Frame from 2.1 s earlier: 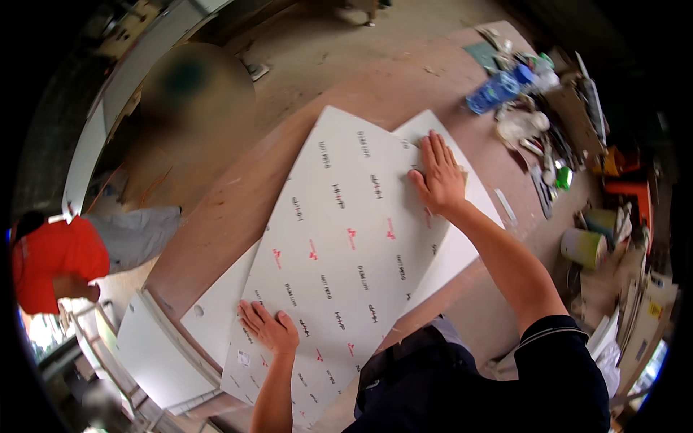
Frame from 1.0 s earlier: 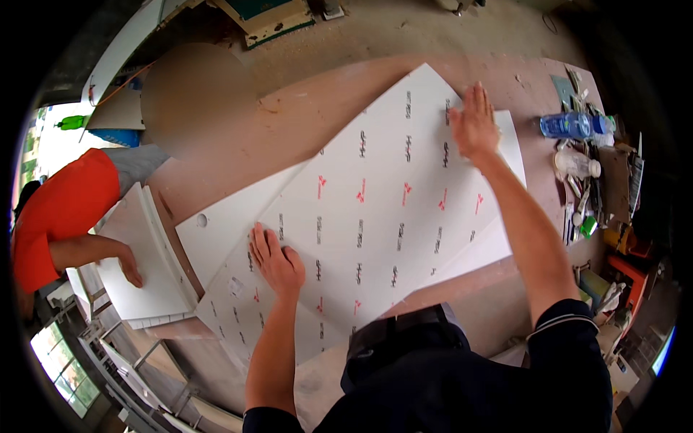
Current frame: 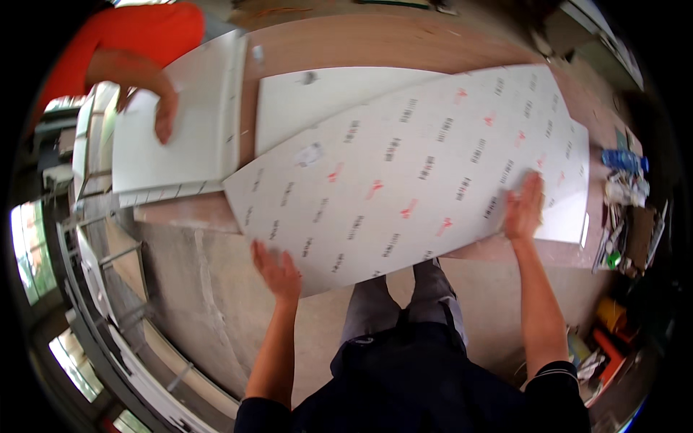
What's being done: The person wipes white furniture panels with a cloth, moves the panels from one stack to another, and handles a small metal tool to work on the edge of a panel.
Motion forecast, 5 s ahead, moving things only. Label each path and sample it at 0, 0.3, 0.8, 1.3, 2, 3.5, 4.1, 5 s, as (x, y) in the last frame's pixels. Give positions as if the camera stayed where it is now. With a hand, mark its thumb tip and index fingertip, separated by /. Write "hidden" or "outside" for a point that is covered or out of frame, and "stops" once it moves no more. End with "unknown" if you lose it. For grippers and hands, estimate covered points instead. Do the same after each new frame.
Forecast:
white panel with printed protective film: (417, 173) (403, 182) (379, 183) (351, 198) (342, 205) (404, 197) (399, 201) (420, 188)
crumpled white cloth: (526, 184) (333, 251) (296, 236) (301, 258) (307, 286) (287, 243) (430, 99) (538, 204)
left hand: (289, 252)/(268, 239) (285, 269)/(291, 266) (266, 275)/(296, 263) (256, 289)/(289, 264) (257, 292)/(286, 264) (293, 284)/(304, 283) (288, 288)/(299, 283) (271, 281)/(285, 283)
right hand: (493, 200)/(513, 176) (326, 279)/(307, 242) (284, 261)/(265, 226) (243, 223)/(225, 196) (309, 314)/(286, 296) (305, 256)/(294, 225) (432, 82)/(436, 58) (559, 196)/(556, 191)

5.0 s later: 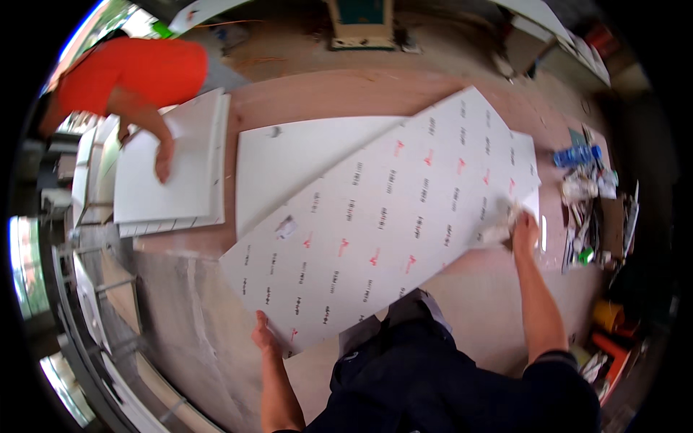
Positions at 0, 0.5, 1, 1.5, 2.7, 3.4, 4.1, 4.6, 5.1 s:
white panel with printed protective film: (384, 222) (307, 248) (208, 361) (205, 416) outside outside outside hidden hidden
crumpled white cloth: (500, 225) (368, 290) (249, 332) (186, 347) (188, 425) outside (177, 425) (181, 430) (194, 417)
left hand: (258, 308)/(271, 312) (233, 351)/(249, 352) (236, 431)/(249, 427) outside outside outside outside outside/(180, 432) (187, 421)/(195, 421)
right hand: (519, 214)/(517, 211) (366, 235)/(359, 246) (226, 282)/(237, 288) (179, 351)/(188, 359) (180, 427)/(185, 428) outside (170, 426)/(172, 424) outside/(176, 429) (191, 424)/(190, 418)

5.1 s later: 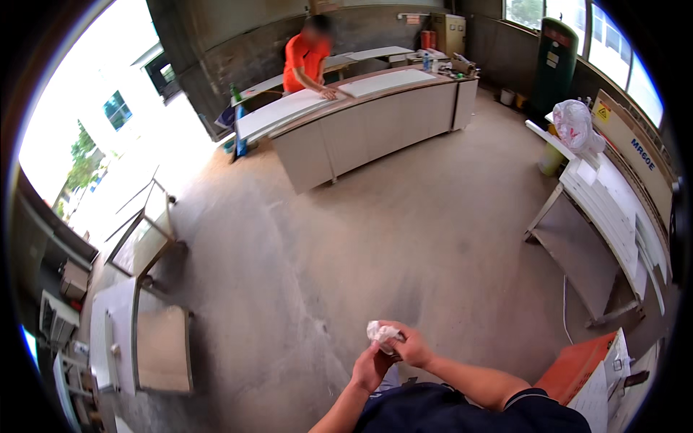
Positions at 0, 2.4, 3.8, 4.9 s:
crumpled white cloth: (382, 334) hidden (416, 79) (416, 79)
small flat metal blade: hidden (435, 76) (439, 82) (416, 68)
right hand: (385, 341)/(380, 326) (399, 92)/(398, 90) (447, 92)/(446, 90) (421, 78)/(421, 78)

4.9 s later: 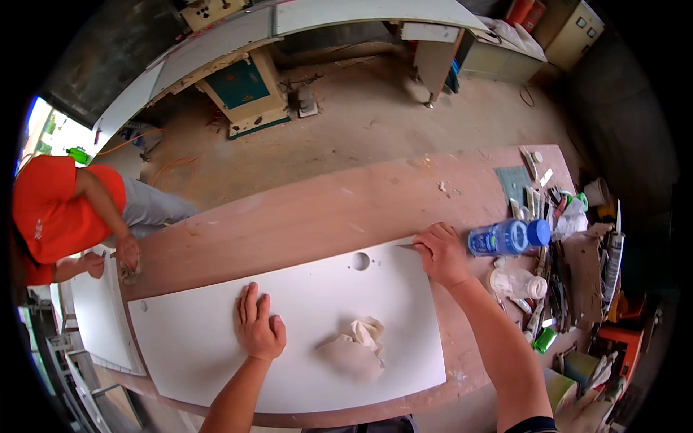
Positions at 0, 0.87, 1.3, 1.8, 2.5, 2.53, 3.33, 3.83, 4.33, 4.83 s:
small flat metal blade: (412, 247) (448, 360) (461, 396) (440, 378) (256, 401) (250, 400) (263, 393) (161, 394) (136, 301) (147, 361)
left hand: (274, 318)/(266, 298) (245, 304)/(241, 280) (237, 299)/(234, 276) (261, 306)/(254, 285) (193, 383)/(177, 370) (189, 383)/(172, 372) (190, 403)/(181, 390) outside outside outside
right hand: (422, 246)/(421, 246) (437, 365)/(438, 361) (448, 405)/(455, 401) (437, 381)/(438, 380) (288, 398)/(287, 402) (285, 398)/(284, 402) (289, 390)/(292, 394) (179, 388)/(181, 390) (151, 294)/(151, 292) (164, 353)/(161, 354)

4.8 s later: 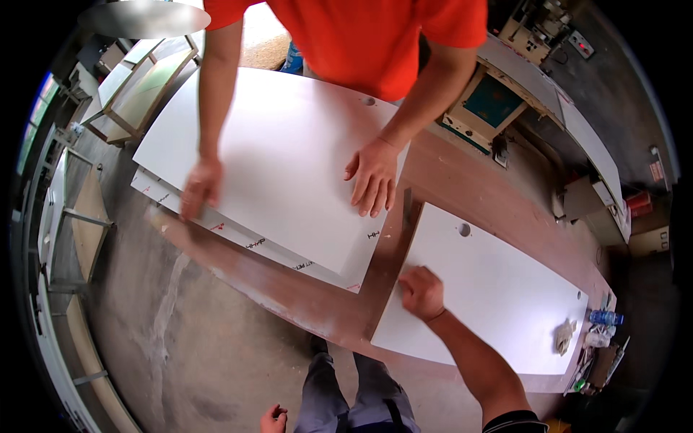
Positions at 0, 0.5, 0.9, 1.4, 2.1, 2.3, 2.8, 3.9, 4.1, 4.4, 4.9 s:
crumpled white cloth: (564, 336) (564, 336) (564, 336) (564, 336) (564, 336) (564, 336) (564, 336) (564, 336) (558, 336) (610, 345) (590, 359)
small flat metal blade: (403, 283) (401, 310) (422, 314) (513, 256) (533, 263) (538, 264) (550, 269) (595, 309) stops
clear plastic bottle with white neck: (599, 339) (599, 339) (599, 339) (599, 339) (599, 339) (599, 339) (599, 339) (599, 339) (599, 339) (598, 341) (582, 346)
left hand: (285, 413)/(283, 406) (255, 407)/(252, 400) (278, 392)/(276, 383) (410, 299)/(409, 280) (415, 283)/(408, 262) (416, 284)/(410, 262) (471, 292)/(471, 271) (531, 294)/(532, 276) stops
right hand: (410, 282)/(405, 280) (402, 315)/(401, 317) (422, 317)/(422, 317) (510, 260)/(509, 262) (503, 266)/(503, 269) (532, 281)/(531, 281) (540, 273)/(539, 276) (566, 332)/(576, 320) (552, 346)/(557, 334) (604, 345)/(608, 343) (592, 358)/(590, 354)

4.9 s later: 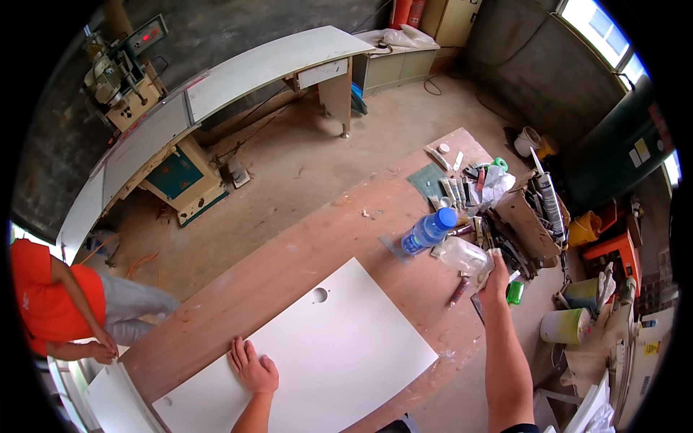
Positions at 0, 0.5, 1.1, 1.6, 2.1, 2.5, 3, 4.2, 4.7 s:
crumpled white cloth: (492, 260) (502, 248) (443, 323) (361, 291) (349, 280) (394, 296) (400, 372) (398, 341) (325, 284)
left hand: (266, 358)/(249, 343) (265, 357)/(248, 342) (268, 357)/(252, 342) (268, 360)/(252, 344) (272, 358)/(255, 341) (268, 358)/(252, 342) (263, 355)/(246, 338) (268, 351)/(251, 336) (205, 420)/(193, 413)
right hand: (495, 252)/(487, 250) (498, 247)/(497, 246) (438, 330)/(438, 312) (349, 312)/(359, 274) (334, 306)/(344, 270) (368, 326)/(387, 295) (383, 378)/(411, 357) (364, 361)/(393, 334) (302, 318)/(308, 285)

